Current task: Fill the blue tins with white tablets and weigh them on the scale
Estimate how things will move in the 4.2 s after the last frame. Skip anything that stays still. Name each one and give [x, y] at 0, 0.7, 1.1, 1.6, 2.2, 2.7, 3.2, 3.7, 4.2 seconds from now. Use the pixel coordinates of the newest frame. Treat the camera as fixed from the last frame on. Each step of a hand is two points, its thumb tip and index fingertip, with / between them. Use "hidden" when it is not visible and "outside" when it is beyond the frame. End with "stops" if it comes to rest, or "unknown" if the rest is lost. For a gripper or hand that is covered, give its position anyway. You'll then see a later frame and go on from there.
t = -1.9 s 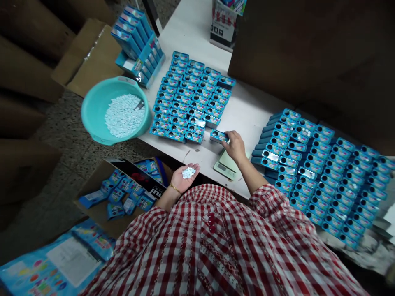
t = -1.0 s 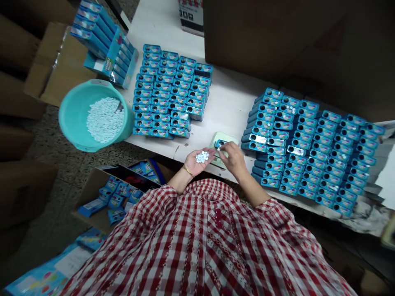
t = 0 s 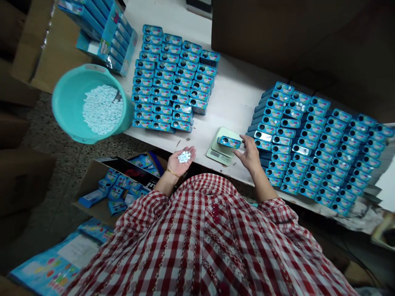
blue tin: [230, 142] [201, 112] [195, 110] stops
blue tin: [263, 146] [263, 146] [263, 146] [255, 146] [230, 146] stops
handful of white tablets: [184, 157] [173, 158] [175, 156] [191, 157] [200, 166] [197, 171] [200, 172] [95, 112] hidden
left hand: [183, 151]/[186, 147] [172, 152]/[174, 147] [174, 150]/[176, 145] [192, 152]/[195, 147] [201, 159]/[206, 156] [203, 164]/[211, 162] [204, 165]/[208, 165] [84, 115]/[97, 106] [184, 141]/[192, 139]
right hand: [234, 149]/[239, 135] [207, 119]/[206, 111] [219, 135]/[218, 129] [259, 151]/[254, 149] [212, 169]/[208, 161] [203, 175]/[201, 173] [204, 178]/[200, 175] [245, 161]/[244, 158] [230, 149]/[231, 140]

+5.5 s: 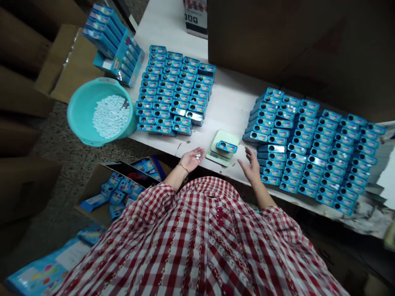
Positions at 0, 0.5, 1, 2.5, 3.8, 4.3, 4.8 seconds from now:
blue tin: [226, 147] [226, 147] [226, 147] [226, 147] [226, 147] [200, 130] [195, 125]
left hand: [198, 154]/[200, 147] [196, 156]/[198, 150] [197, 155]/[199, 151] [211, 145]/[212, 144] [218, 145]/[219, 145] [185, 151]/[185, 152] [185, 145]/[184, 145]
right hand: [238, 161]/[246, 148] [255, 159]/[253, 156] [234, 158]/[242, 145] [243, 162]/[242, 158] [241, 162]/[243, 155] [206, 134]/[204, 127] [251, 143]/[252, 135]

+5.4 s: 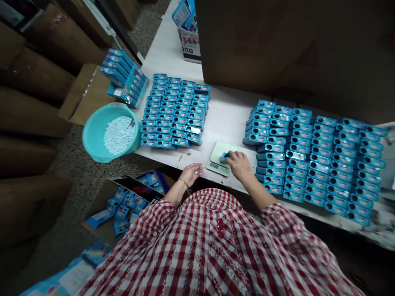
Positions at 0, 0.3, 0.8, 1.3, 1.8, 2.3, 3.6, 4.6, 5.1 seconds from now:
blue tin: [228, 157] [226, 157] [227, 157] [227, 157] [214, 157] [216, 154] [224, 156] stops
small handful of white tablets: [196, 172] [197, 172] [201, 176] [206, 179] [205, 158] [207, 159] [199, 173] [203, 180] [206, 167]
left hand: [200, 166]/[201, 165] [199, 168]/[202, 166] [200, 174]/[208, 174] [204, 169]/[209, 172] [202, 151]/[207, 151] [209, 151]/[212, 151] [200, 167]/[203, 167] [209, 174]/[212, 172] [207, 162]/[212, 158]
right hand: [230, 162]/[227, 160] [225, 168]/[224, 161] [205, 187]/[203, 187] [218, 177]/[215, 171] [218, 163]/[211, 155] [217, 165]/[207, 159] [224, 176]/[222, 167] [209, 182]/[207, 180] [223, 157]/[220, 154]

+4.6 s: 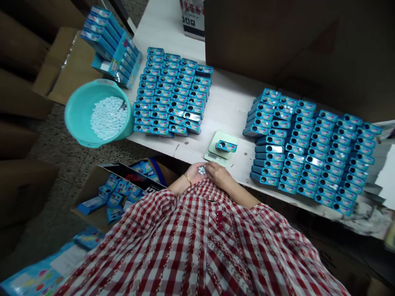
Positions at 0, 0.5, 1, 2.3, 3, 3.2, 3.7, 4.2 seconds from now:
small handful of white tablets: [201, 170] [204, 157] [201, 173] [203, 171] [204, 171] [203, 170] [200, 171] [199, 171]
left hand: [207, 164]/[210, 163] [206, 151]/[211, 148] [205, 166]/[209, 164] [206, 165]/[211, 162] [207, 165]/[213, 164] [206, 164]/[213, 163] [203, 165]/[209, 163] [202, 166]/[208, 163]
right hand: [207, 172]/[205, 170] [224, 147]/[220, 144] [207, 175]/[201, 171] [213, 169]/[208, 163] [220, 163]/[217, 162] [224, 147]/[221, 146] [241, 148]/[240, 147] [231, 147]/[229, 147]

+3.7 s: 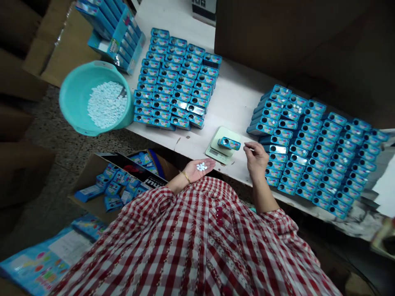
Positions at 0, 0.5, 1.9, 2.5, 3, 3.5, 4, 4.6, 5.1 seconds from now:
blue tin: [265, 128] [265, 128] [268, 126] [265, 130] [237, 140] [231, 144] [231, 144] [223, 142] [229, 143]
small handful of white tablets: [201, 167] [200, 167] [184, 162] [194, 166] [193, 164] [199, 166] [194, 161] [210, 142] [215, 141]
left hand: [204, 161]/[211, 160] [203, 162]/[209, 159] [186, 155]/[188, 156] [197, 159]/[199, 161] [197, 157]/[199, 159] [201, 159]/[205, 159] [196, 154]/[200, 152] [213, 135]/[218, 135] [221, 136]/[223, 135]
right hand: [245, 147]/[244, 145] [235, 145]/[233, 145] [268, 124]/[266, 118] [260, 131]/[259, 127] [244, 145]/[238, 143] [206, 168]/[202, 163] [236, 151]/[245, 138] [227, 148]/[217, 141] [233, 150]/[223, 141]

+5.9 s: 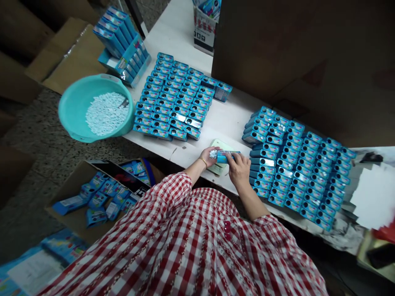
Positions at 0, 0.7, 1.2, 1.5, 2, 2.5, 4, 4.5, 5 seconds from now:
blue tin: [227, 156] [226, 153] [226, 154] [226, 154] [226, 154] [226, 154] [218, 154] [221, 152] [224, 151]
small handful of white tablets: [213, 154] [200, 155] [183, 163] [177, 166] [172, 169] [187, 165] [202, 155] [204, 153] [195, 153]
left hand: [216, 147]/[219, 147] [202, 149]/[204, 149] [183, 157]/[185, 156] [177, 160]/[180, 159] [172, 162]/[175, 160] [187, 158]/[191, 157] [203, 147]/[205, 147] [204, 147]/[207, 146] [195, 147]/[197, 146]
right hand: [232, 163]/[226, 153] [228, 158]/[231, 153] [247, 158]/[250, 151] [254, 152]/[256, 150] [225, 142]/[224, 139] [216, 142]/[214, 141] [221, 159]/[214, 150] [223, 159]/[218, 149] [224, 154]/[227, 149]

